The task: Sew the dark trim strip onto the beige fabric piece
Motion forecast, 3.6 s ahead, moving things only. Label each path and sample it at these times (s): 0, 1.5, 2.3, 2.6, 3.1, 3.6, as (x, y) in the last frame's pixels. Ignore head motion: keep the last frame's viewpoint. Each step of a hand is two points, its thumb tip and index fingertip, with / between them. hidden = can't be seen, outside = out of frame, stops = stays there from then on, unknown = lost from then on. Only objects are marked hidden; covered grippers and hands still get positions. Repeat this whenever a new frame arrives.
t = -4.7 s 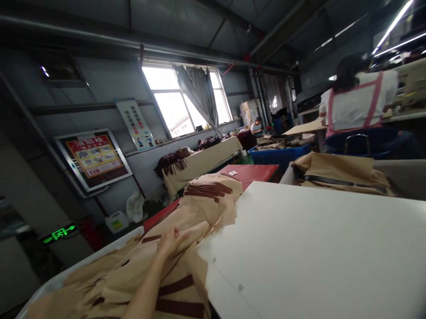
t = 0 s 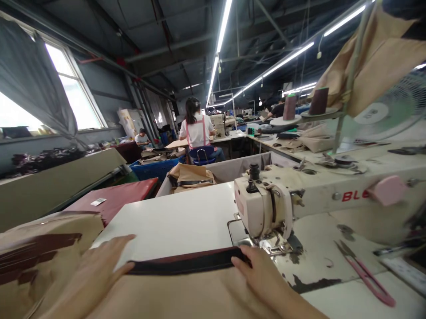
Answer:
beige fabric piece with dark trim: (183, 294) hidden outside (211, 295) (210, 287) (211, 288)

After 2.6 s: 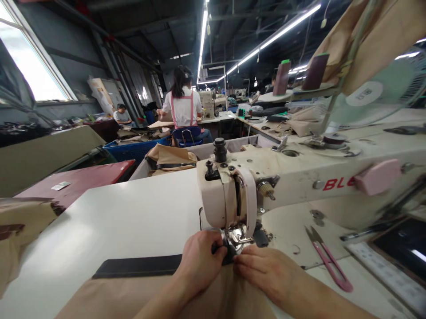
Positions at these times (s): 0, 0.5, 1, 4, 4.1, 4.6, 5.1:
beige fabric piece with dark trim: (160, 297) (160, 288) (161, 289) (152, 258) (150, 255) (144, 256) (175, 312)
left hand: (221, 250)/(222, 256) (219, 238)/(223, 240) (217, 238)/(221, 236) (209, 230)/(210, 231) (207, 224)/(212, 220) (199, 212)/(201, 200) (183, 307)/(202, 272)
right hand: (241, 274)/(232, 275) (243, 258)/(229, 258) (240, 255)/(228, 261) unknown

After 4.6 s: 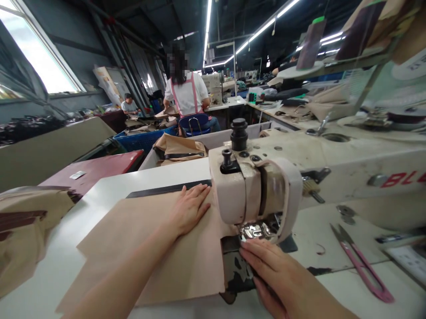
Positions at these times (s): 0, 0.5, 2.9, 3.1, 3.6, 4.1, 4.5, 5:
beige fabric piece with dark trim: (154, 246) (188, 309) (205, 299) (198, 290) (189, 282) (187, 255) (184, 233) (184, 215)
left hand: (209, 203)/(211, 191) (196, 300)/(215, 268) (206, 264)/(208, 234) (167, 293)/(171, 253) outside outside/(252, 314) (224, 309)/(246, 277) (214, 242)/(227, 226)
right hand: (265, 276)/(242, 253) outside unknown

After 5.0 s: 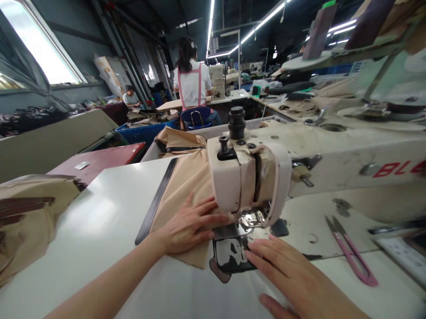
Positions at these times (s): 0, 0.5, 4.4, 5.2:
beige fabric piece with dark trim: (183, 204) (174, 283) (167, 244) (168, 219)
left hand: (212, 228)/(224, 215) (200, 304)/(216, 269) (240, 268)/(244, 256) (237, 237)/(245, 233)

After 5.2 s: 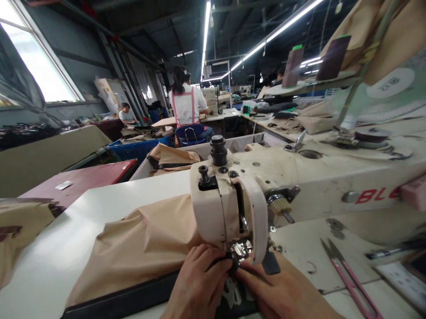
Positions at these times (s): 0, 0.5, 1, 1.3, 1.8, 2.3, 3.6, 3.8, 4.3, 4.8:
beige fabric piece with dark trim: (150, 253) (143, 253) (141, 255) (143, 256) (146, 257) (143, 253) (141, 258) (140, 260) stops
left hand: (228, 272)/(238, 266) (228, 270)/(234, 269) (224, 278)/(233, 259) (223, 281)/(235, 256) (233, 283)/(239, 265) (230, 273)/(237, 267) (237, 274)/(239, 268) (236, 270)/(236, 271) (236, 276)/(236, 274) (237, 281)/(237, 274)
right hand: (252, 279)/(231, 272) (250, 278)/(237, 275) (254, 281)/(237, 277) (259, 283)/(239, 278) (258, 288)/(240, 283) (251, 280)/(237, 281) (265, 278)/(239, 269) (267, 278)/(243, 272) (272, 281)/(248, 276) (272, 279)/(240, 269)

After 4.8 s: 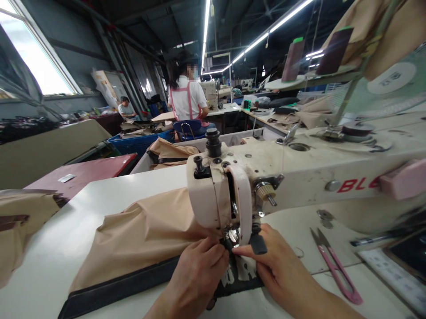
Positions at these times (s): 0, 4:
beige fabric piece with dark trim: (143, 245) outside
left hand: (230, 263)/(231, 258) outside
right hand: (262, 262)/(233, 253) outside

